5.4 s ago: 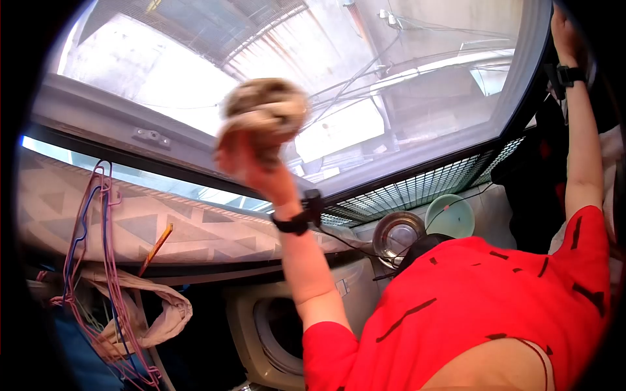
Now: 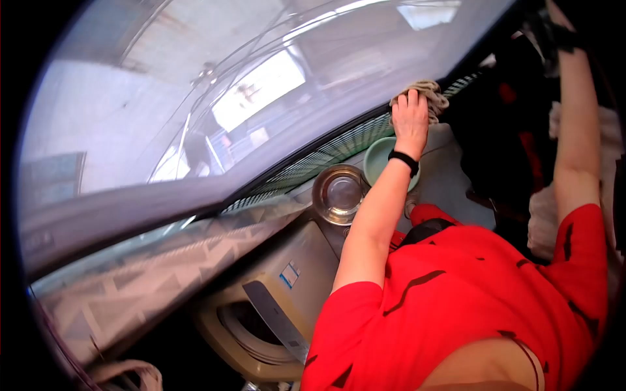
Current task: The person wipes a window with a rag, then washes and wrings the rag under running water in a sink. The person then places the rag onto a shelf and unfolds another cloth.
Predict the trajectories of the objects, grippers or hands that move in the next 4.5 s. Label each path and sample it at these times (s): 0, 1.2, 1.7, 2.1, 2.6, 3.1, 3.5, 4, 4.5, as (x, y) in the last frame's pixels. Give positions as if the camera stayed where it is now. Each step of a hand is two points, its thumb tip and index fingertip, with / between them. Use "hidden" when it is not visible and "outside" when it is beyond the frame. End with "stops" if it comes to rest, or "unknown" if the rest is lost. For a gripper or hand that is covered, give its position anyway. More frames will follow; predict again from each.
beige rag: (424, 97) hidden hidden hidden (292, 278) (351, 355) (390, 389) (405, 383) (410, 381)

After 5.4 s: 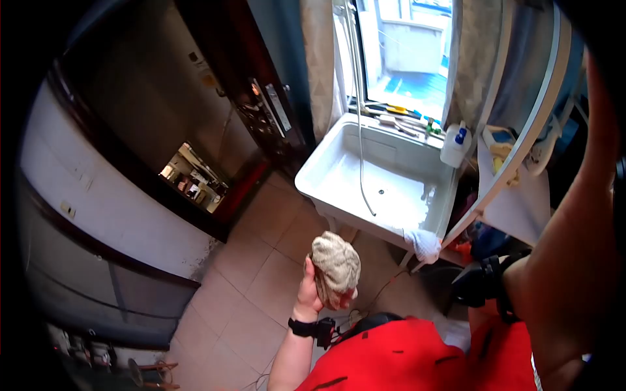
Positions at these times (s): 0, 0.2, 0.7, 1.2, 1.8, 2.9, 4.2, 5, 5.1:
beige rag: (335, 266) (345, 291) (344, 295) (371, 308) (383, 274) (402, 285) (403, 271) (403, 275) (412, 276)
left hand: (272, 268)/(308, 260) (314, 282)/(347, 273) (308, 286)/(340, 276) (338, 274)/(365, 276) (363, 244)/(368, 232) (366, 281)/(371, 279) (390, 251)/(395, 253) (403, 261)/(405, 258) (409, 275)/(413, 268)

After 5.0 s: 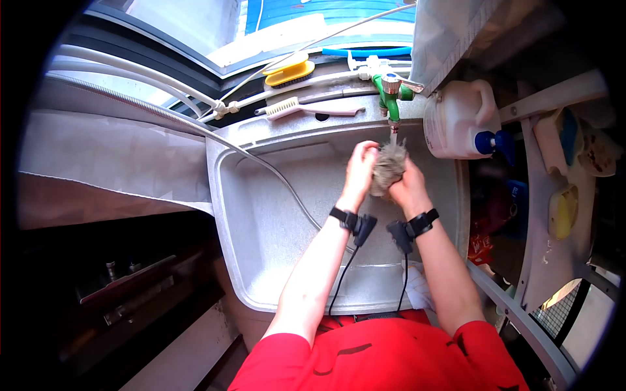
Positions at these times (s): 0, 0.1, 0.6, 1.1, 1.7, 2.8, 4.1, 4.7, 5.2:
beige rag: (388, 166) (402, 162) (362, 159) (394, 182) (377, 181) (377, 185) (357, 183) (368, 185) (388, 182)
left hand: (378, 150)/(378, 144) (401, 168)/(399, 154) (354, 157)/(346, 132) (379, 169)/(383, 167) (347, 179)/(343, 169) (374, 202)/(361, 174) (335, 159)/(343, 142) (369, 180)/(352, 142) (336, 215)/(335, 214)
right hand: (405, 150)/(393, 146) (409, 147)/(398, 144) (406, 161)/(396, 164) (406, 160)/(397, 160) (414, 165)/(413, 150) (411, 155)/(391, 155) (385, 186)/(386, 182) (384, 180)/(372, 167) (403, 176)/(394, 161)

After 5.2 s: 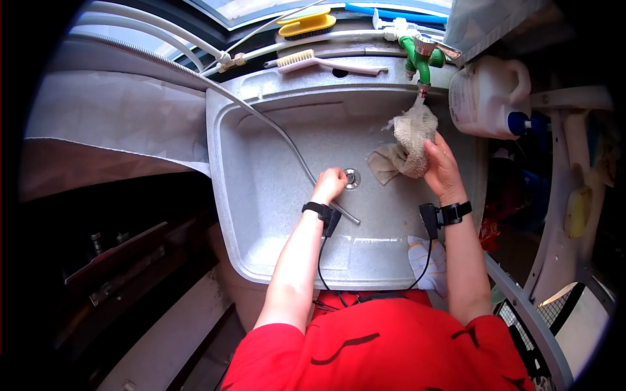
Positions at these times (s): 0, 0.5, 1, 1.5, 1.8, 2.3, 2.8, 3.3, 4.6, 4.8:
beige rag: (410, 143) (398, 137) (405, 151) (395, 140) (387, 152) (392, 149) (421, 160) (417, 162) (376, 155) (382, 159)
left hand: (345, 176)/(343, 175) (355, 146)/(353, 144) (358, 177)/(357, 177) (382, 126)/(389, 125) (373, 131)/(375, 132) (398, 169)/(387, 124) (354, 132)/(354, 118) (374, 143)/(369, 122) (357, 178)/(348, 140) (369, 163)/(369, 153)
right hand: (428, 137)/(417, 121) (415, 129)/(403, 117) (420, 143)/(409, 132) (408, 140)/(400, 138) (402, 154)/(392, 152) (403, 157)/(406, 162) (454, 137)/(442, 145) (455, 150)/(452, 154) (411, 163)/(422, 156) (403, 161)/(408, 163)

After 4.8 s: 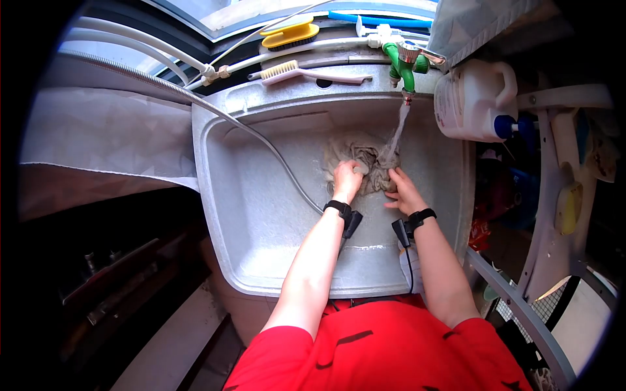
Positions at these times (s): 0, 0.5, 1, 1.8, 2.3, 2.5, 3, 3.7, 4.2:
beige rag: (369, 165) (387, 174) (374, 157) (373, 175) (399, 175) (389, 183) (383, 182) (393, 155) (387, 149)
left hand: (356, 170)/(356, 160) (391, 186)/(387, 176) (353, 149)/(348, 143) (349, 140)/(361, 148) (394, 190)/(399, 177) (363, 192)/(359, 183) (342, 201)/(338, 185) (385, 166)/(377, 153) (385, 138)/(383, 124)
right hand: (390, 166)/(395, 167) (403, 151)/(388, 152) (402, 154)/(398, 151) (394, 156)/(382, 153) (407, 152)/(395, 154) (406, 156)/(394, 157) (401, 155)/(388, 156) (414, 139)/(402, 137) (402, 138)/(394, 133)

